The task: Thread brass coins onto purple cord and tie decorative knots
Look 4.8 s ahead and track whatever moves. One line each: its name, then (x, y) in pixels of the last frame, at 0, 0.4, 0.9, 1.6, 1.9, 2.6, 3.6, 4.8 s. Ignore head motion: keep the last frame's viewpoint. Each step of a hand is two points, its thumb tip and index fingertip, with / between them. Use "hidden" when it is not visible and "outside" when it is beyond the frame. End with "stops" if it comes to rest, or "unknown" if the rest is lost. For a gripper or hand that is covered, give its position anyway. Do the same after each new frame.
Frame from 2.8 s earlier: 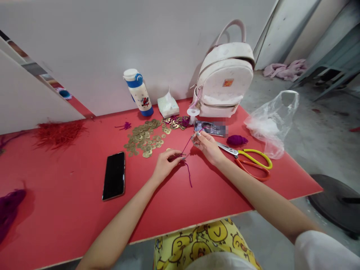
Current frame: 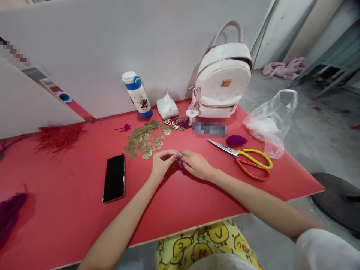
right hand: (179, 161)/(177, 165) (179, 163)/(177, 166) (181, 162)/(178, 167) (186, 146)/(184, 155) (187, 145)/(184, 153) (182, 153)/(181, 153) (184, 149)/(184, 150) (179, 159)/(180, 160)

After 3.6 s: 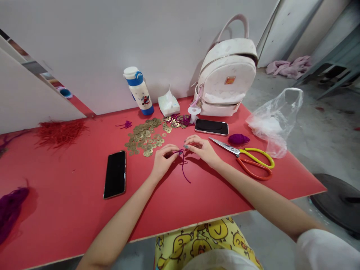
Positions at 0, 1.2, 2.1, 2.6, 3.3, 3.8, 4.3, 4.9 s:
left hand: (179, 153)/(181, 153) (178, 151)/(178, 150) (180, 153)/(180, 151) (179, 154)/(176, 152) (182, 153)/(181, 153) (179, 150)/(178, 152) (186, 159)/(186, 160) (174, 146)/(173, 150)
right hand: (186, 147)/(185, 148) (180, 157)/(181, 158) (186, 145)/(186, 152) (191, 141)/(190, 148) (191, 138)/(189, 140) (178, 159)/(177, 159) (184, 149)/(185, 154) (181, 154)/(180, 162)

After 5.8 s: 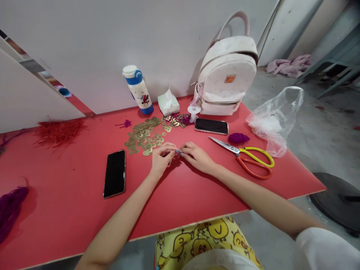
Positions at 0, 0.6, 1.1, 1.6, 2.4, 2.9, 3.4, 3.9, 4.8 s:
right hand: (181, 154)/(178, 158) (179, 158)/(178, 153) (178, 157)/(177, 157) (185, 147)/(182, 148) (178, 160)/(176, 163) (179, 160)/(176, 162) (179, 163)/(175, 164) (185, 149)/(181, 152) (183, 149)/(181, 149)

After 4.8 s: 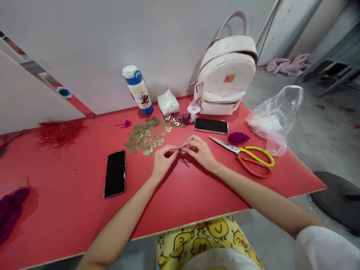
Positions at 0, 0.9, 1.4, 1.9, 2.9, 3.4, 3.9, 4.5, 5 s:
right hand: (183, 149)/(181, 149) (181, 152)/(184, 152) (183, 149)/(183, 149) (184, 150)/(183, 149) (180, 154)/(180, 153) (179, 156)/(180, 157) (178, 162)/(179, 162) (184, 146)/(182, 152) (190, 140)/(189, 151)

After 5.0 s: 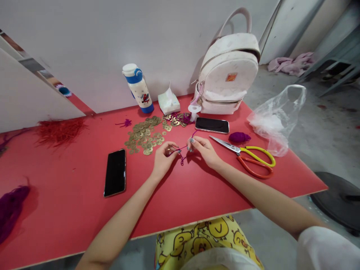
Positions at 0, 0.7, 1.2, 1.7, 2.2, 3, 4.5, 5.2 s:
left hand: (180, 151)/(178, 148) (180, 150)/(180, 152) (178, 147)/(179, 152) (176, 146)/(177, 150) (184, 156)/(185, 156) (180, 152)/(182, 154) (178, 149)/(178, 151) (179, 151)/(181, 151)
right hand: (191, 139)/(190, 150) (192, 138)/(194, 132) (179, 155)/(178, 158) (181, 155)/(178, 158) (184, 147)/(184, 149) (180, 154)/(182, 155) (180, 159)/(178, 161) (187, 148)/(183, 152)

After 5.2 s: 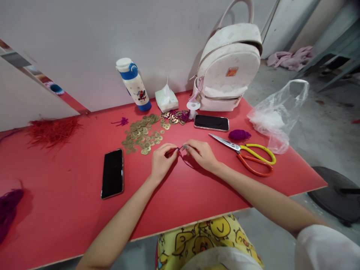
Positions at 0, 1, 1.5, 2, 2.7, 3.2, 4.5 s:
right hand: (186, 147)/(182, 151) (187, 143)/(183, 147) (196, 141)/(197, 155) (183, 147)/(181, 147) (182, 148)/(183, 149) (183, 147)/(182, 149) (196, 131)/(196, 133)

